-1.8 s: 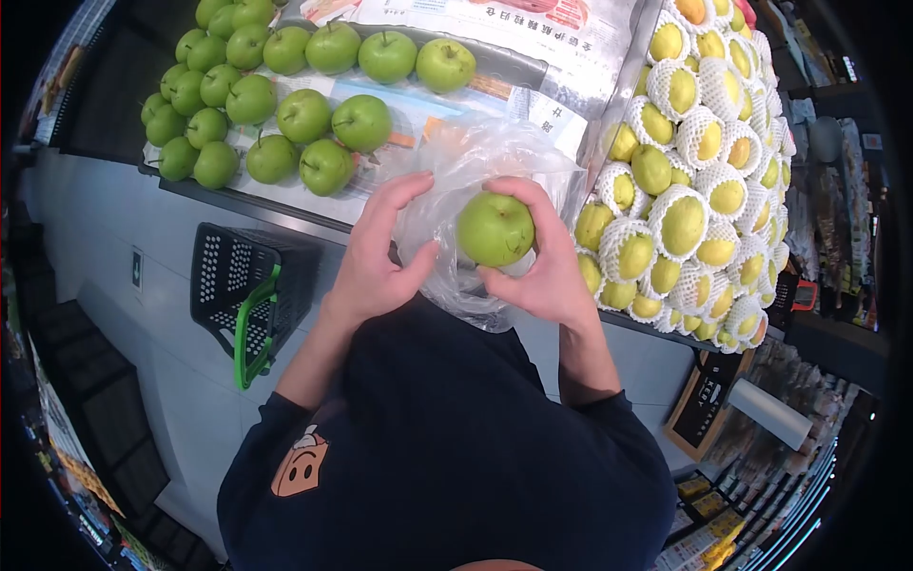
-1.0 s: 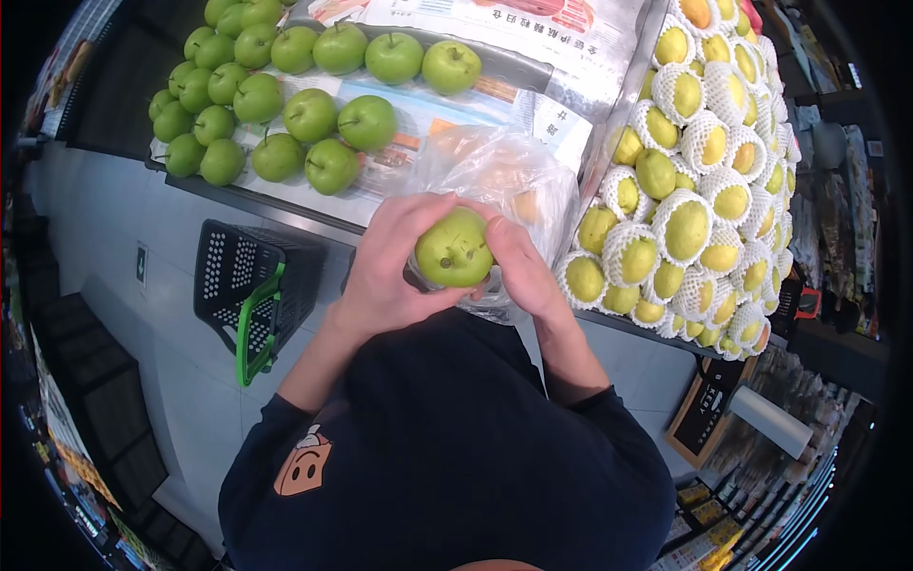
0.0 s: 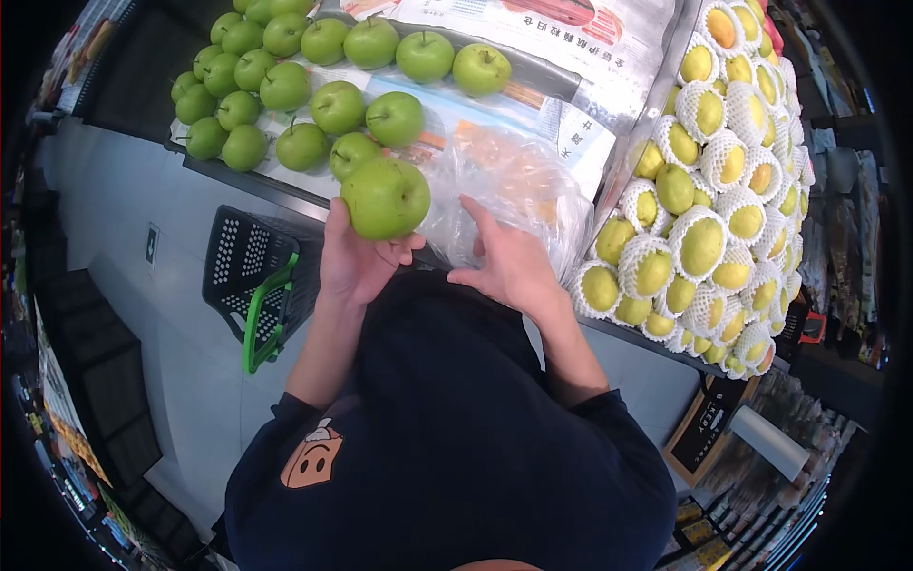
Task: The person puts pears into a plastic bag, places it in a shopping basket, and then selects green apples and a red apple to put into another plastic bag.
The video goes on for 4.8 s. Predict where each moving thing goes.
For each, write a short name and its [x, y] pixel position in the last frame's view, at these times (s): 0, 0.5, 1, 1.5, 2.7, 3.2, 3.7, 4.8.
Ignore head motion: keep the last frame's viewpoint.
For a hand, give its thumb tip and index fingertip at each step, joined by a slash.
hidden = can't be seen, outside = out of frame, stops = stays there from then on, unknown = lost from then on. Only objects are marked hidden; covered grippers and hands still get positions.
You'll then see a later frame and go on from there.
green apple: [385, 197] [405, 191] [429, 171] stops
clear plastic bag: [511, 203] [538, 182] [543, 181] [524, 185] [442, 234] [445, 233] [474, 252] [465, 221]
left hand: [329, 203]/[391, 168] [419, 214]/[400, 163] [431, 195]/[440, 150] [420, 207]/[390, 141] [346, 226]/[355, 177] [348, 238]/[348, 204] [374, 235]/[354, 235] [394, 277]/[380, 179]
right hand: [460, 263]/[469, 206] [552, 201]/[552, 188] [561, 207]/[566, 189] [542, 224]/[549, 205] [562, 248]/[557, 256] [640, 227]/[565, 186] [603, 264]/[570, 262] [617, 208]/[567, 173]

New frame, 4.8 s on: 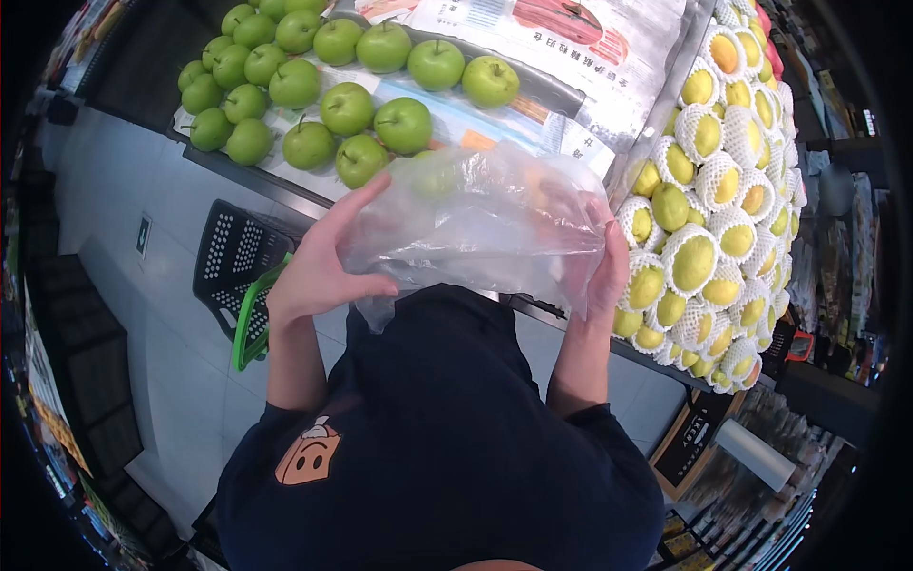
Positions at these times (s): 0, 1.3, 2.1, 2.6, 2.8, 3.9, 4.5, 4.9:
clear plastic bag: [478, 228] [339, 239] [204, 336] [258, 378] [274, 379] [521, 144] stops
left hand: [399, 280]/[390, 182] [370, 337]/[375, 305] [272, 358]/[244, 296] [292, 384]/[296, 364] [298, 388]/[305, 370] [323, 288]/[320, 274] [234, 335]/[243, 343] [216, 334]/[226, 335]
right hand: [617, 223]/[569, 188] [359, 298]/[334, 247] [241, 332]/[243, 293] [272, 359]/[293, 310] [300, 344]/[321, 304] [523, 173]/[543, 142] [289, 294]/[280, 289] [203, 306]/[203, 296]

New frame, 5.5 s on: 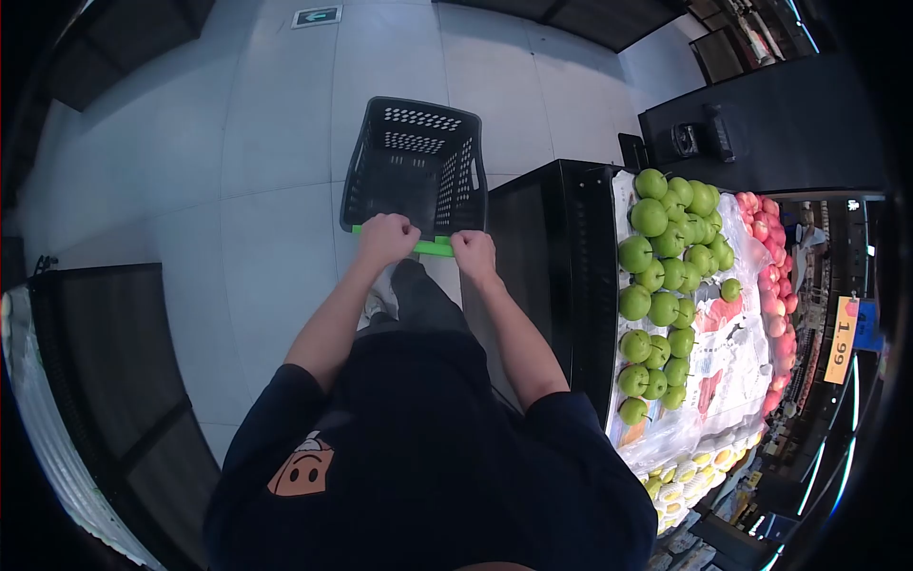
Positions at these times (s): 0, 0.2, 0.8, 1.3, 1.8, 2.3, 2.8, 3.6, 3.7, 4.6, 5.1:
left hand: [411, 230]/[405, 234] [410, 188]/[404, 193] [430, 75]/[419, 78] [498, 25]/[489, 26] [555, 19]/[548, 22] [588, 33]/[580, 34] [613, 39]/[606, 39] [648, 50]/[642, 49] [650, 50]/[644, 49] [658, 60]/[652, 59] [660, 59]/[654, 58]
right hand: [455, 234]/[455, 241] [454, 201]/[453, 210] [465, 100]/[458, 113] [517, 51]/[508, 59] [562, 45]/[554, 52] [598, 56]/[591, 62] [626, 59]/[619, 64] [654, 67]/[649, 70] [655, 67]/[650, 70] [663, 75]/[658, 78] [665, 75]/[661, 78]

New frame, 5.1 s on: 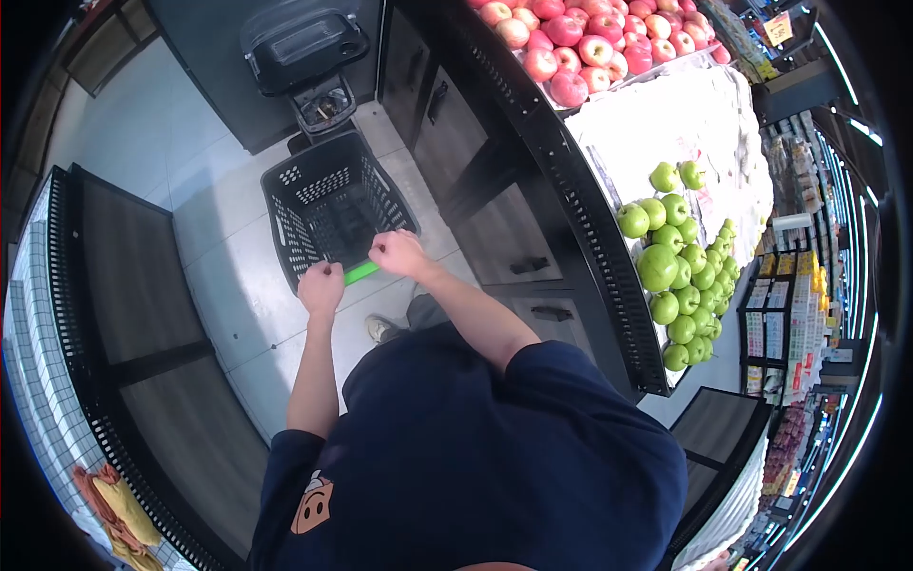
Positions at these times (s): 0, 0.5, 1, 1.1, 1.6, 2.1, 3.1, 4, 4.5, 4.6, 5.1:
clear plastic bag: hidden hidden hidden hidden [642, 108] [570, 102] [513, 136] [487, 190] [496, 165] [496, 174] [514, 190]
left hand: [333, 265]/[332, 273] [331, 266]/[328, 269] [515, 185]/[521, 172] [571, 167]/[582, 159] [621, 146]/[634, 129] [520, 113]/[519, 97] [467, 142]/[463, 135] [452, 180]/[450, 173] [501, 184]/[505, 163] [483, 187]/[487, 164] [513, 185]/[512, 173]
right hand: [374, 252]/[377, 253] [399, 244]/[398, 231] [533, 239]/[526, 236] [536, 237]/[529, 234] [561, 219]/[554, 216] [611, 157]/[632, 158] [551, 179]/[548, 169] [516, 207]/[524, 186] [530, 189]/[533, 189] [525, 193]/[530, 187] [523, 202]/[530, 185]

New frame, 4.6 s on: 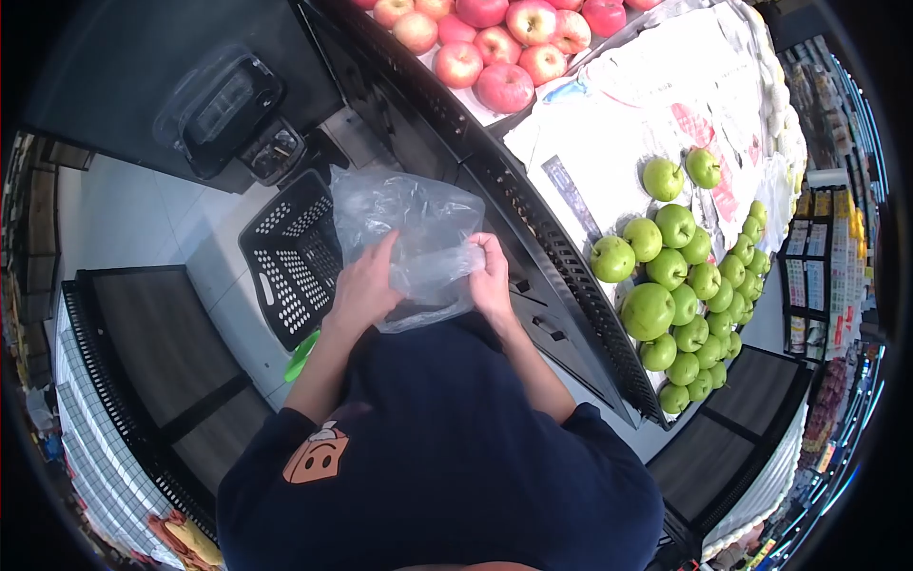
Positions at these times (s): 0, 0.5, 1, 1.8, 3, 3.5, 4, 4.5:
clear plastic bag: [414, 246] [440, 264] [474, 259] [665, 237] [599, 107] [639, 128] [616, 151] [602, 153]
left hand: [394, 274]/[394, 243] [417, 278]/[416, 259] [403, 242]/[399, 238] [545, 205]/[559, 191] [538, 122]/[585, 102] [572, 149]/[589, 158] [555, 148]/[584, 129] [553, 157]/[584, 144]
right hand: [459, 255]/[468, 241] [458, 265]/[466, 238] [491, 280]/[493, 255] [624, 262]/[635, 242] [617, 200]/[634, 181] [606, 181]/[606, 168] [584, 212]/[602, 191] [581, 206]/[601, 200]

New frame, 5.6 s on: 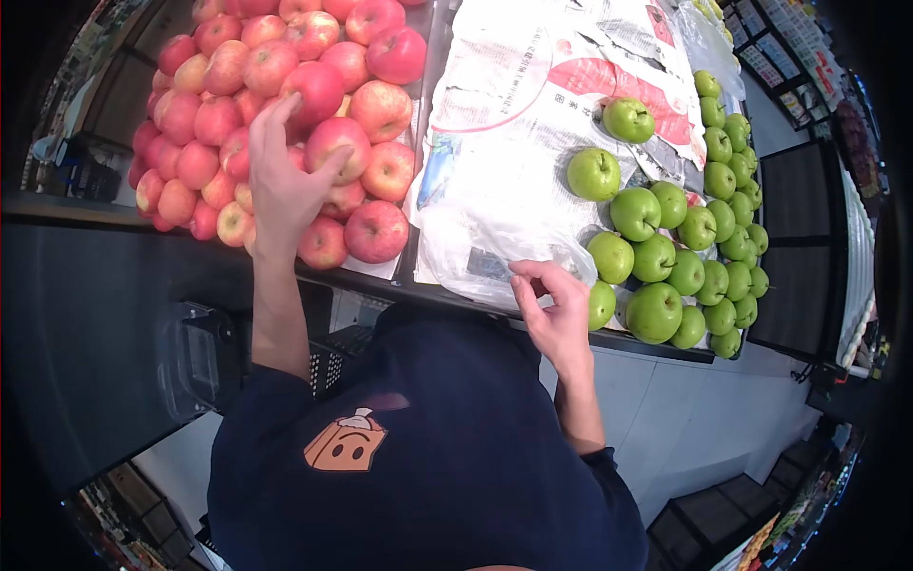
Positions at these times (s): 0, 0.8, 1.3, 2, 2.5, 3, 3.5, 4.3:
red apple: [311, 93] [304, 77] [473, 269] [519, 260] [492, 280] [503, 280] [497, 272] [536, 285]
left hand: [341, 145]/[299, 92] [330, 94]/[287, 43] [463, 315]/[474, 214] [475, 269]/[482, 235] [494, 301]/[501, 228] [503, 334]/[499, 226] [484, 300]/[490, 225] [482, 257]/[497, 225]
right hand: [517, 279]/[516, 269] [514, 289]/[511, 277] [522, 284]/[534, 251] [536, 288]/[547, 237] [520, 321]/[530, 239] [532, 301]/[525, 235] [500, 320]/[542, 235] [559, 312]/[547, 241]

